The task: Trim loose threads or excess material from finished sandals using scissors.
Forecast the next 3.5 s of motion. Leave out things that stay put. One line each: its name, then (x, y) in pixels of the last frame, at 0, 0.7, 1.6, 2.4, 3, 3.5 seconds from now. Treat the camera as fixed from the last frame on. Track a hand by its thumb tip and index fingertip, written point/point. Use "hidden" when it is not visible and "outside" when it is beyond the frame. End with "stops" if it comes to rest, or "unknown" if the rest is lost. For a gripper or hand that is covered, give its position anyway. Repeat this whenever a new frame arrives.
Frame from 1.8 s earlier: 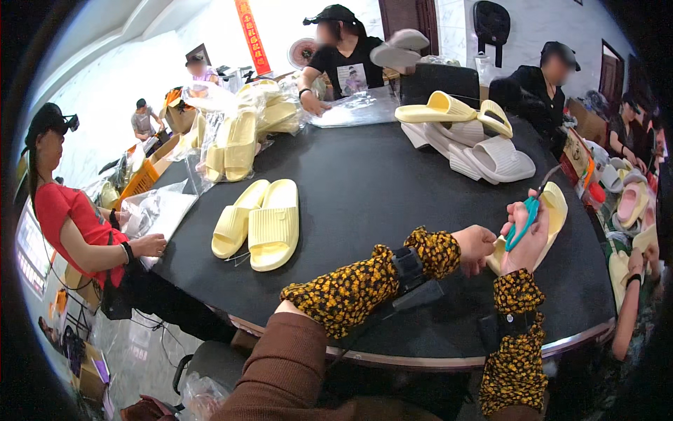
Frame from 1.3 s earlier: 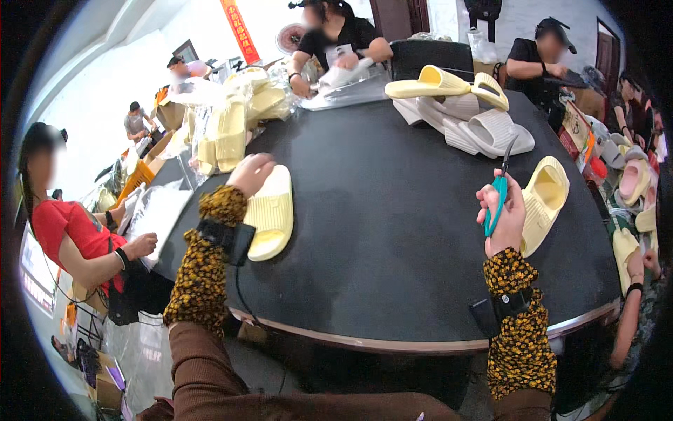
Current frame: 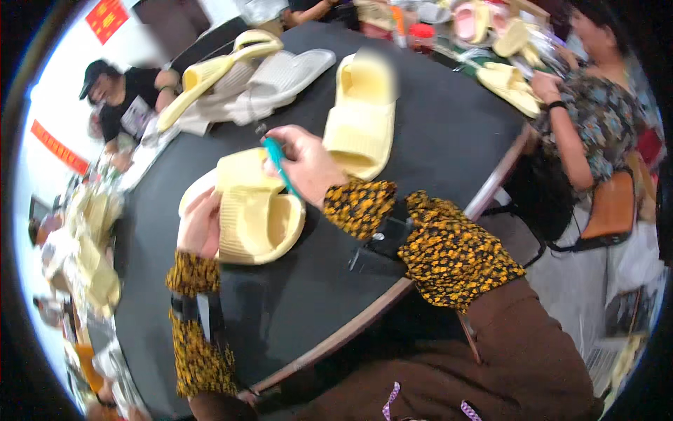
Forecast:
teal-handled scissors: (272, 151) (258, 172) (261, 167) (250, 166) stops
yellow ribbed sandal: (233, 176) (223, 187) (231, 180) hidden hidden hidden
left hand: (217, 192)/(229, 182) (208, 212)/(215, 202) (210, 211)/(217, 198) (207, 212)/(216, 204) (209, 210)/(220, 200) (207, 216)/(218, 207)
right hand: (259, 166)/(265, 142) (252, 185)/(252, 163) (256, 178)/(259, 154) (248, 173)/(251, 152) (255, 160)/(257, 157) (247, 179)/(249, 160)

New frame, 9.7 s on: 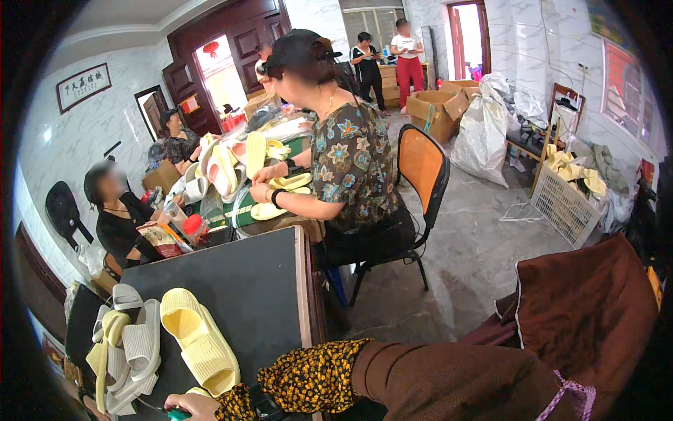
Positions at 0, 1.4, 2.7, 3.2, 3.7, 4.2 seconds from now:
teal-handled scissors: (175, 414) outside outside outside outside (179, 407)
right hand: (176, 420)/(167, 409) outside/(166, 413) outside outside/(183, 418) outside/(178, 415) (189, 410)/(170, 398)

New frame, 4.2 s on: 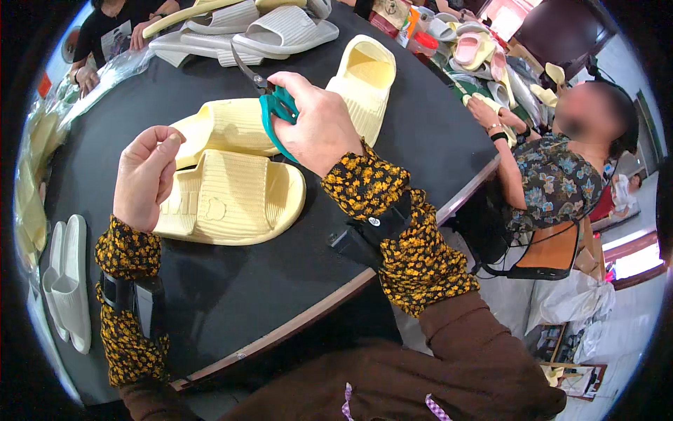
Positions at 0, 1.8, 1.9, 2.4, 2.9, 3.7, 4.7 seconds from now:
teal-handled scissors: (270, 99) (230, 122) (248, 128) (255, 132) (223, 144) hidden hidden
left hand: (174, 134)/(180, 138) (170, 404)/(170, 397) (192, 418)/(179, 406) unknown
right hand: (275, 113)/(277, 81) (227, 128)/(217, 105) (244, 132)/(237, 108) (247, 139)/(237, 110) (229, 158)/(223, 127) (211, 148)/(201, 124) (228, 141)/(217, 119)

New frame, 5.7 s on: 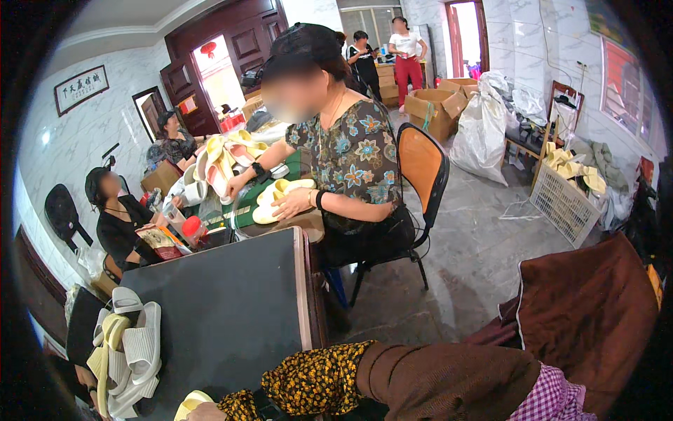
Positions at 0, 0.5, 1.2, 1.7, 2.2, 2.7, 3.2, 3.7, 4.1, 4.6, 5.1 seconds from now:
teal-handled scissors: hidden outside outside outside (188, 414) (183, 412) outside (188, 414) (185, 413) (182, 411) (173, 397)
yellow ribbed sandal: (192, 405) (192, 405) (192, 405) (192, 405) (192, 405) outside outside outside outside outside outside
right hand: outside outside outside outside outside/(180, 409) (189, 420)/(173, 405) outside/(187, 415) outside/(180, 407) (193, 418)/(180, 403) (182, 411)/(170, 398) (178, 405)/(165, 383)

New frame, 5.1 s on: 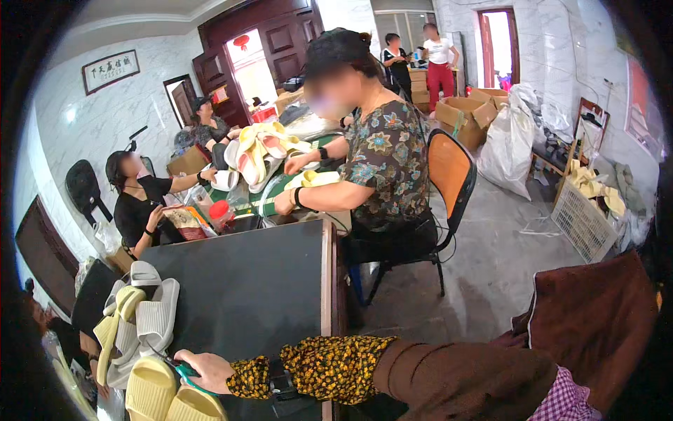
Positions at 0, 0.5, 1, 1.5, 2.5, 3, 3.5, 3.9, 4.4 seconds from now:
teal-handled scissors: (182, 369) (184, 377) (191, 372) (189, 371) (189, 369) (200, 334) (205, 341) (204, 353) (189, 343)
yellow ribbed sandal: (150, 392) (150, 394) (154, 398) (153, 406) (170, 418) outside outside outside (130, 420)
yellow ribbed sandal: (196, 408) outside outside outside outside (177, 398) (168, 381) (167, 386) (168, 396)
left hand: outside/(159, 420) outside outside outside outside outside outside (164, 417)/(158, 415) outside/(163, 417)
right hand: (186, 378)/(176, 355) (188, 387)/(178, 365) (193, 379)/(185, 363) (192, 383)/(183, 365) (195, 382)/(182, 364) (193, 346)/(191, 329) (196, 346)/(197, 341) (192, 358)/(196, 354) (179, 348)/(180, 334)

